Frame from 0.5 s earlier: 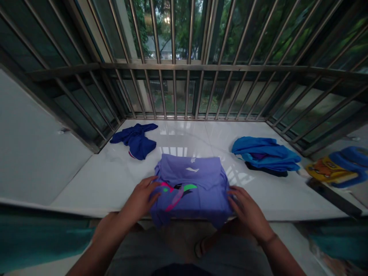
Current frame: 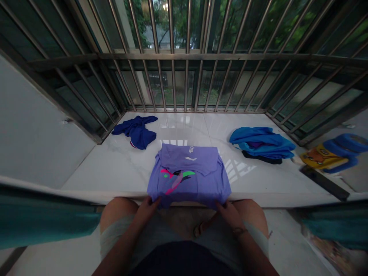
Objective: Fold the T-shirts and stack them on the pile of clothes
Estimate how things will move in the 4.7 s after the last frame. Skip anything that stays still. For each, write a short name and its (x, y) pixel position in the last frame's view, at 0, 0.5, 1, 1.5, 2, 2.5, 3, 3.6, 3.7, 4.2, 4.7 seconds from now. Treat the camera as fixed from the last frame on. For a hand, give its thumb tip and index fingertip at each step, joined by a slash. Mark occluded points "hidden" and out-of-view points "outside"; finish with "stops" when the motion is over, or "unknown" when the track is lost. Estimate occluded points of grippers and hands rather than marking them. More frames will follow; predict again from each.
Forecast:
purple printed T-shirt: (189, 176) (192, 198) (189, 156) (189, 163) (191, 141) (192, 167) (191, 167) (194, 166) (192, 165) (203, 166) (198, 167)
left hand: (161, 198)/(159, 196) (147, 218)/(148, 216) (163, 151)/(159, 142) (170, 159)/(165, 158) (158, 141)/(153, 141) (151, 181)/(152, 175) (164, 161)/(162, 161) (162, 156)/(161, 152) (161, 157)/(159, 153) (161, 159)/(161, 158) (160, 159)/(160, 160)

